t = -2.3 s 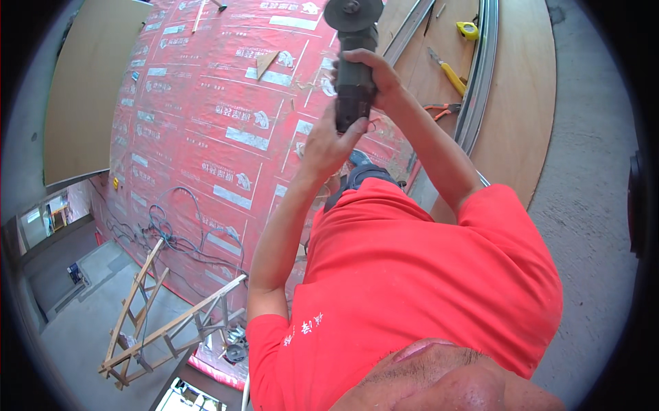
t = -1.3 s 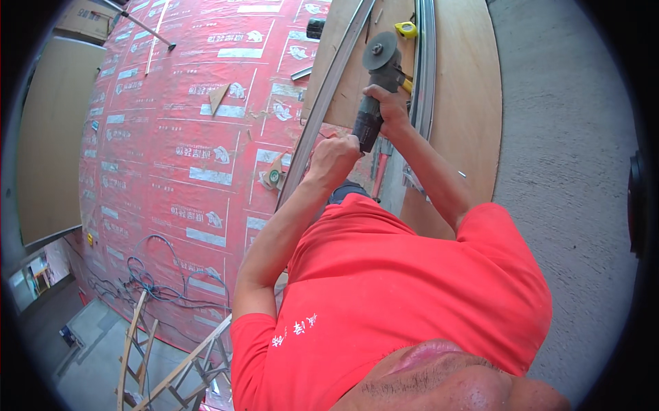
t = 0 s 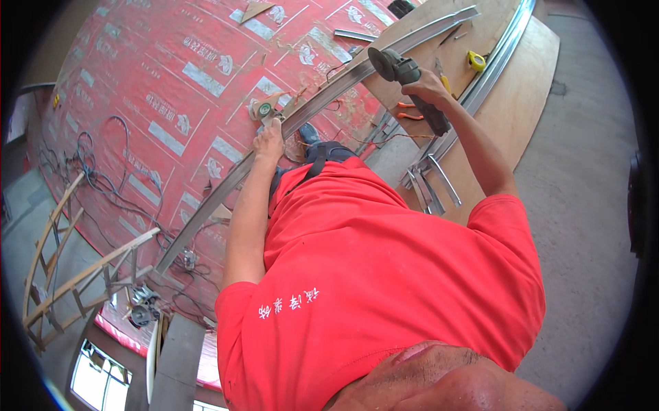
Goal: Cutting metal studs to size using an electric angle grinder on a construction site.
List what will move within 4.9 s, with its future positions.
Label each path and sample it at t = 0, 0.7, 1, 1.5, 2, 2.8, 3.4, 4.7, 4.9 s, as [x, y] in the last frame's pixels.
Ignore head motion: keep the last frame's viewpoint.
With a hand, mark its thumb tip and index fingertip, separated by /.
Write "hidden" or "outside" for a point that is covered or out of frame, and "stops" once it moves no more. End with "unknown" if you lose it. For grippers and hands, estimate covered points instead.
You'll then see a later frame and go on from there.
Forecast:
angle grinder: [414, 85] [409, 86] [409, 85] [408, 82] [408, 82] [406, 77] stops
right hand: [405, 91]/[410, 84] [401, 92]/[406, 87] [401, 92]/[406, 87] [400, 90]/[404, 85] [401, 89]/[404, 82] [399, 84]/[403, 80] [400, 85]/[402, 79] [399, 80]/[405, 77] [398, 78]/[406, 76]

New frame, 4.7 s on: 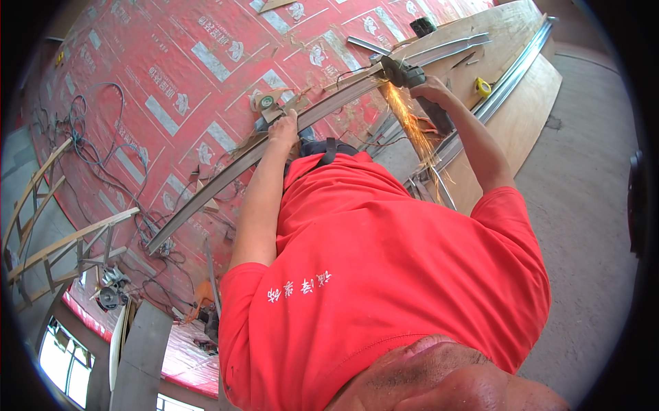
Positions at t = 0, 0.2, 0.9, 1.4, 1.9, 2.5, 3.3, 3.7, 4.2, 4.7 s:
angle grinder: [419, 87] [418, 87] [419, 81] [420, 89] [420, 92] [420, 94] [421, 96] [395, 66] [348, 59] [388, 74]
long metal stud: [295, 125] [295, 126] [295, 123] [295, 123] [295, 123] [294, 123] [295, 129] [334, 81] [333, 109] [243, 93]
left hand: [292, 130]/[291, 115] [293, 131]/[290, 116] [291, 126]/[291, 114] [290, 127]/[290, 115] [292, 133]/[290, 115] [293, 133]/[289, 118] [294, 138]/[289, 122] [345, 110]/[320, 82] [331, 126]/[323, 95] [267, 97]/[249, 80]
right hand: [413, 93]/[417, 92] [412, 91]/[418, 91] [411, 86]/[415, 84] [413, 94]/[418, 91] [414, 98]/[416, 93] [415, 100]/[419, 96] [416, 100]/[419, 96] [394, 56]/[390, 62] [350, 58]/[338, 58] [404, 72]/[396, 68]

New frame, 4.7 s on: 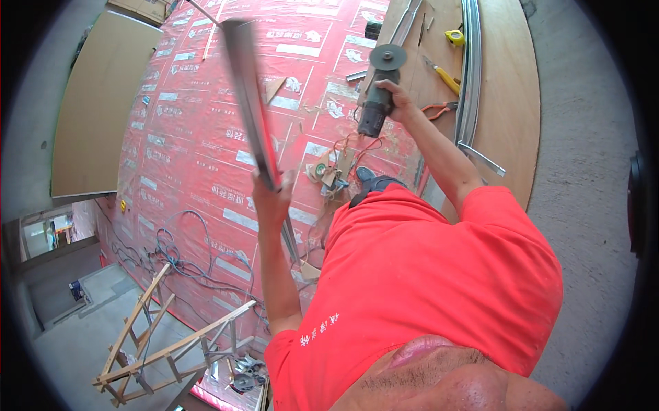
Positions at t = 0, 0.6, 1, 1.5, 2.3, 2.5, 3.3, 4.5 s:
angle grinder: [381, 90] [416, 80] stops
long metal stud: [271, 180] [251, 243] [256, 249] [269, 268] [266, 273] [264, 302] [220, 302] [341, 367]
short metal stud piece: [406, 25] [406, 25] [406, 25] [406, 25] [281, 76] [271, 188] [406, 153] hidden
left hand: [289, 174]/[270, 170] [259, 230]/[252, 237] [264, 236]/[255, 243] [275, 256]/[260, 263] [278, 267]/[268, 272] [269, 291]/[258, 293] [226, 293]/[213, 293] [340, 374]/[346, 372]
right hand: [377, 84]/[373, 85] [406, 76]/[420, 81] [410, 74]/[429, 83] [383, 73]/[402, 67] [305, 107]/[302, 107] [299, 152]/[306, 157] [415, 153]/[425, 163] [290, 165]/[294, 159]

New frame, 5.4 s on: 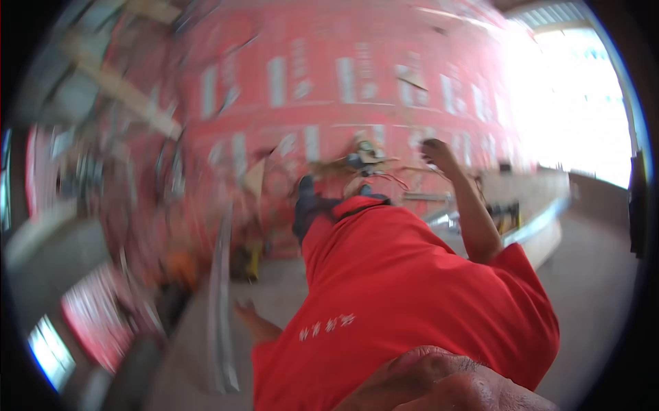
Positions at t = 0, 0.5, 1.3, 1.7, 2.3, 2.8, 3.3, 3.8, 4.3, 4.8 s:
long metal stud: hidden hidden [523, 227] [515, 224] [514, 222] [554, 217] [534, 200] [527, 196] [509, 179] [544, 197]
left hand: [234, 291]/[233, 284] [247, 142]/[241, 138] [315, 163]/[308, 157] [333, 154]/[326, 153] [504, 224]/[504, 215] [506, 221]/[502, 216] [488, 197]/[468, 196] [484, 187]/[467, 190] [454, 167]/[441, 166] [481, 227]/[471, 232]
right hand: [425, 146]/[424, 143] [529, 240]/[524, 243] [489, 231]/[496, 239] [490, 229]/[498, 237] [533, 207]/[529, 205] [534, 201]/[526, 204] [503, 185]/[502, 198] [501, 178]/[498, 190] [495, 236]/[486, 246] [468, 254]/[467, 256]

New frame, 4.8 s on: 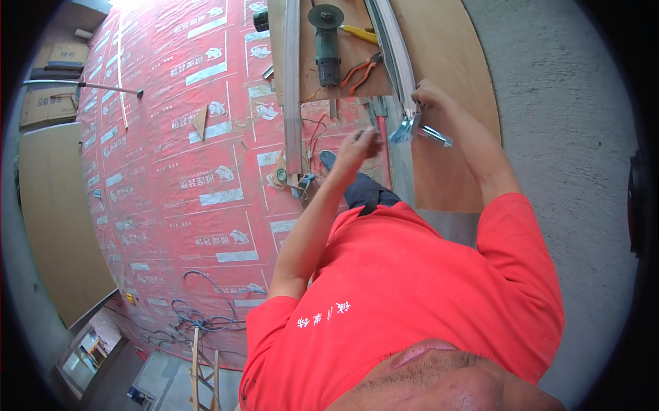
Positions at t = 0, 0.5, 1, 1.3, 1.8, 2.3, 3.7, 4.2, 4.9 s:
long metal stud: [292, 51] [292, 51] [292, 51] [292, 51] [292, 51] [292, 51] outside outside [187, 226]
metal stud with bent end: [388, 31] [366, 4] [279, 22] [257, 58] [265, 113] [270, 122] outside outside [218, 101]
left hand: [366, 127]/[374, 137] [398, 99]/[422, 104] [375, 151]/[368, 151] [296, 192]/[278, 192] [278, 236]/[264, 232] [290, 249]/[266, 238] [285, 168]/[272, 160] [247, 345]/[241, 347] [293, 370]/[285, 379]
right hand: [412, 97]/[415, 97] [380, 82]/[381, 85] [282, 55]/[288, 68] [222, 75]/[243, 69] [251, 125]/[285, 102] [259, 129]/[289, 109] [291, 49]/[297, 60] outside [226, 40]/[217, 49]

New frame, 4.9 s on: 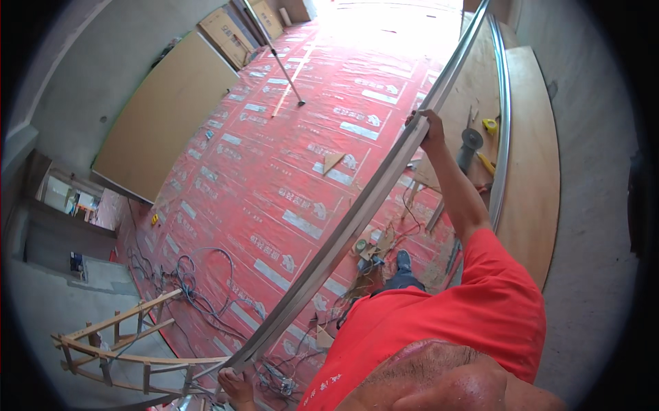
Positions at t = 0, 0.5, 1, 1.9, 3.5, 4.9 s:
long metal stud: [409, 144] [295, 117] [238, 158] [327, 115] [244, 140] [422, 166]
metal stud with bent end: [408, 137] [301, 100] [235, 148] [324, 108] [229, 145] [424, 164]
left hand: [242, 372]/[228, 370] [210, 381]/[194, 374] [220, 311]/[183, 298] [235, 248]/[227, 236] unknown
right hand: [424, 112]/[416, 113] [331, 58]/[324, 50] [233, 159]/[227, 154] outside [199, 200]/[184, 181] [431, 163]/[426, 164]

